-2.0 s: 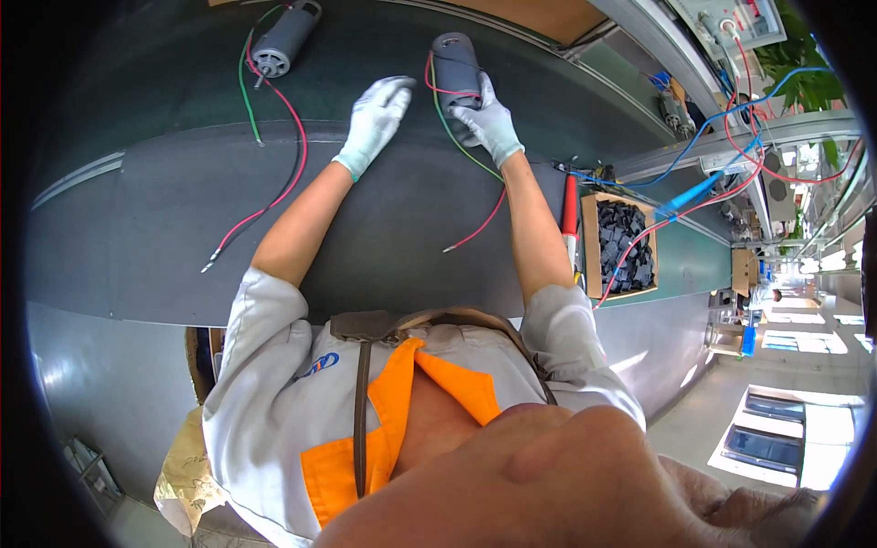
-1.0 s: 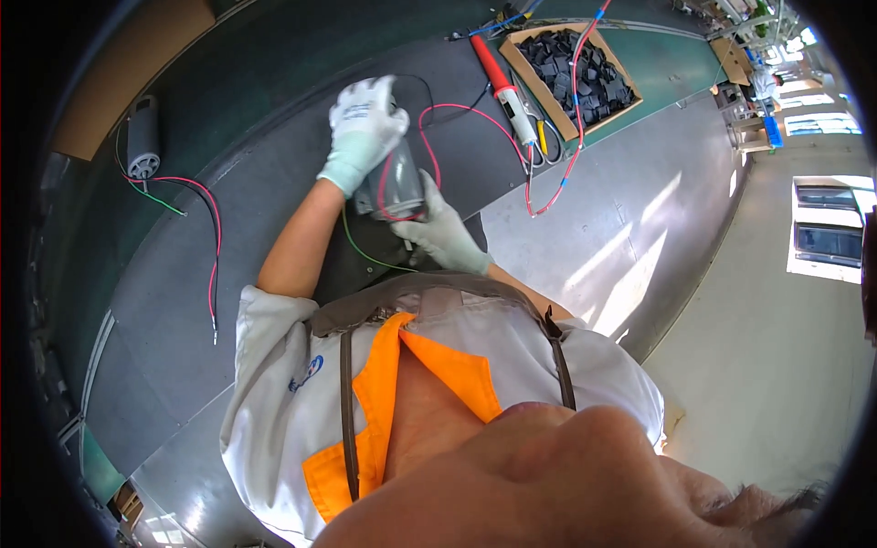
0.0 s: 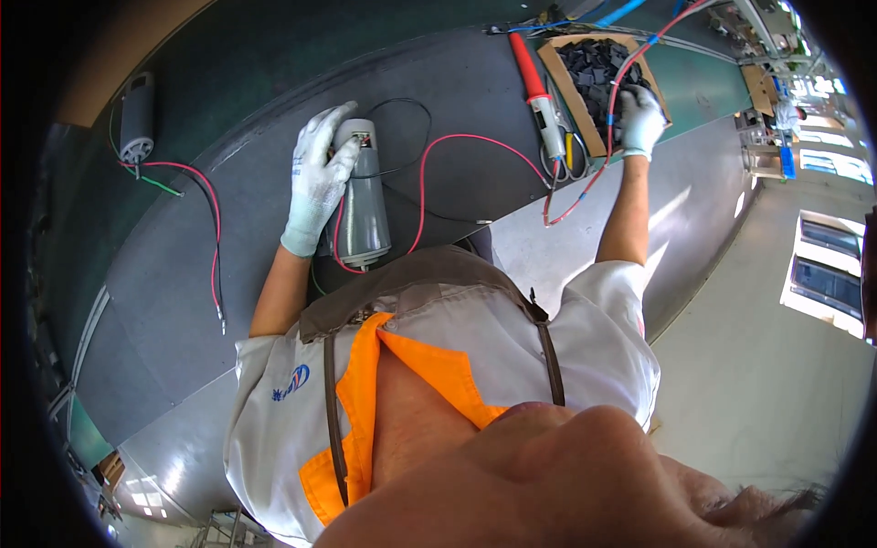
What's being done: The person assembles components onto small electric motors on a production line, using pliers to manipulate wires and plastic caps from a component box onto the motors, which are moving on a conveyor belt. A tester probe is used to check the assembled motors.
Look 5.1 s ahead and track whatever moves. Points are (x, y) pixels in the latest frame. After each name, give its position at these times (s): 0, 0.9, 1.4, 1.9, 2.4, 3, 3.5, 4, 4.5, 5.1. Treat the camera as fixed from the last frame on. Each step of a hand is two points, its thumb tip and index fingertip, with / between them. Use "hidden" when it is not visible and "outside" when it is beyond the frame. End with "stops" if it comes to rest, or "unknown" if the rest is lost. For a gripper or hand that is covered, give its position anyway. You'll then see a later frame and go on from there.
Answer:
gray electric motor with wires: (359, 195) (346, 170) (362, 167) (366, 163) (375, 173) (440, 153) (385, 166) (367, 178) (360, 175) (357, 167)
left hand: (353, 143)/(353, 107) (341, 141)/(347, 111) (358, 135)/(364, 120) (360, 136)/(361, 116) (363, 141)/(361, 114) (422, 121)/(437, 105) (367, 121)/(367, 95) (336, 127)/(349, 111) (343, 125)/(354, 107) (346, 124)/(359, 110)
right hand: (625, 94)/(629, 88) (380, 133)/(372, 112) (378, 132)/(365, 119) (373, 144)/(369, 115) (370, 127)/(364, 117) (630, 116)/(628, 108) (594, 94)/(604, 84) (610, 88)/(607, 82) (393, 116)/(384, 122) (391, 124)/(382, 122)

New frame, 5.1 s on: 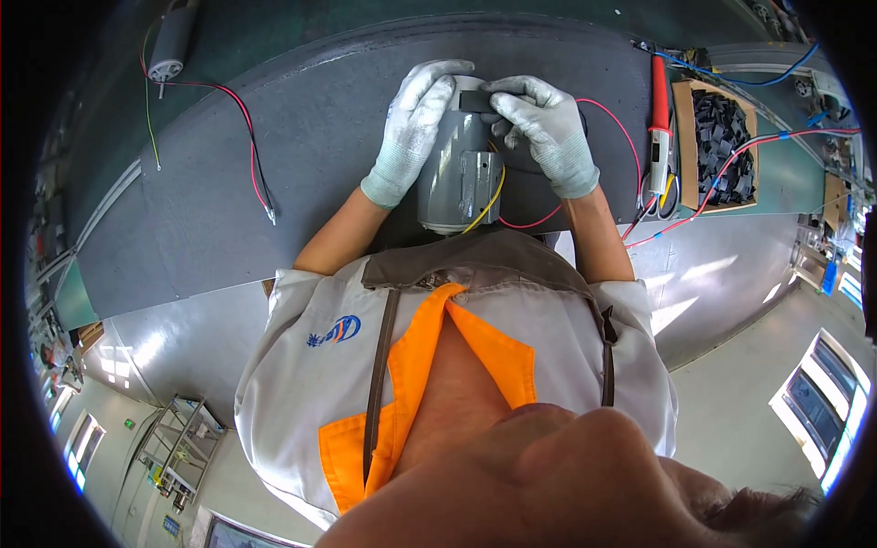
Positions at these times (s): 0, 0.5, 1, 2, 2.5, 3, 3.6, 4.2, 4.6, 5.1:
gray electric motor with wires: (458, 156) (469, 153) (475, 150) (487, 126) outside outside stops
black plastic cap: (476, 101) (475, 100) (472, 103) (456, 75) hidden hidden hidden hidden hidden hidden
test clip with blue lead: (641, 45) (641, 45) (641, 45) (641, 45) (641, 45) (641, 45) (641, 45) (524, 133) (558, 133) (557, 128)
left hand: (447, 82)/(467, 70) (457, 89)/(466, 71) (461, 91)/(468, 73) (471, 194)/(465, 136) outside (445, 65)/(442, 41) (328, 160)/(334, 133) (443, 142)/(463, 128) (530, 93)/(548, 88) (530, 95)/(553, 90)
right hand: (497, 100)/(487, 93) (492, 95)/(484, 75) (480, 109)/(472, 88) (527, 130)/(516, 111) (521, 96)/(507, 79) (541, 8)/outside (718, 91)/(723, 82) (535, 163)/(518, 134) (569, 155)/(580, 98) (565, 151)/(586, 100)

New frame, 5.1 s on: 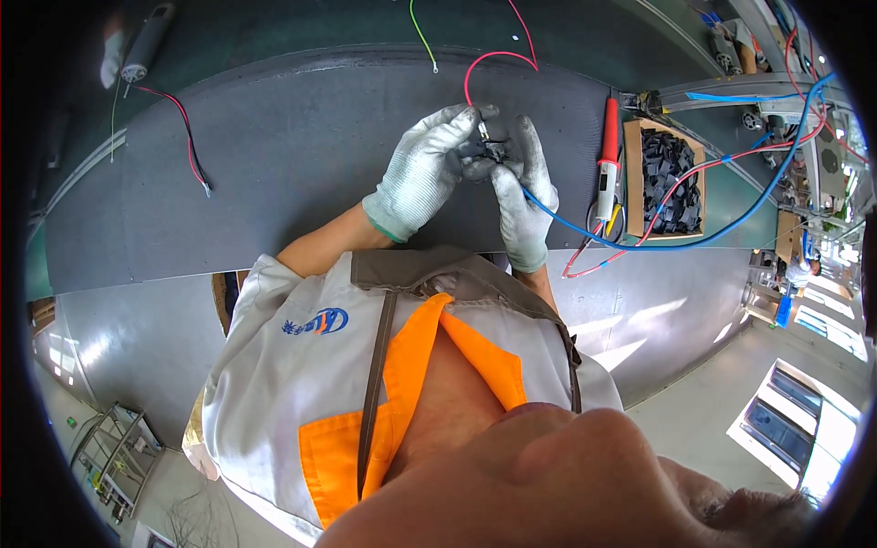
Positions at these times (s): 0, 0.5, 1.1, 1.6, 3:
test clip with blue lead: (493, 151) (492, 151) (489, 154) (470, 147) (474, 163)
red and white tester probe: (608, 159) (608, 159) (608, 159) (611, 157) (595, 130)
left hand: (465, 112)/(490, 110) (467, 118)/(491, 116) (461, 125)/(491, 127) (436, 124)/(469, 121) (443, 139)/(469, 139)
right hand: (497, 171)/(522, 123) (496, 172)/(516, 122) (494, 173)/(517, 124) (579, 181)/(608, 157) (591, 160)/(607, 135)

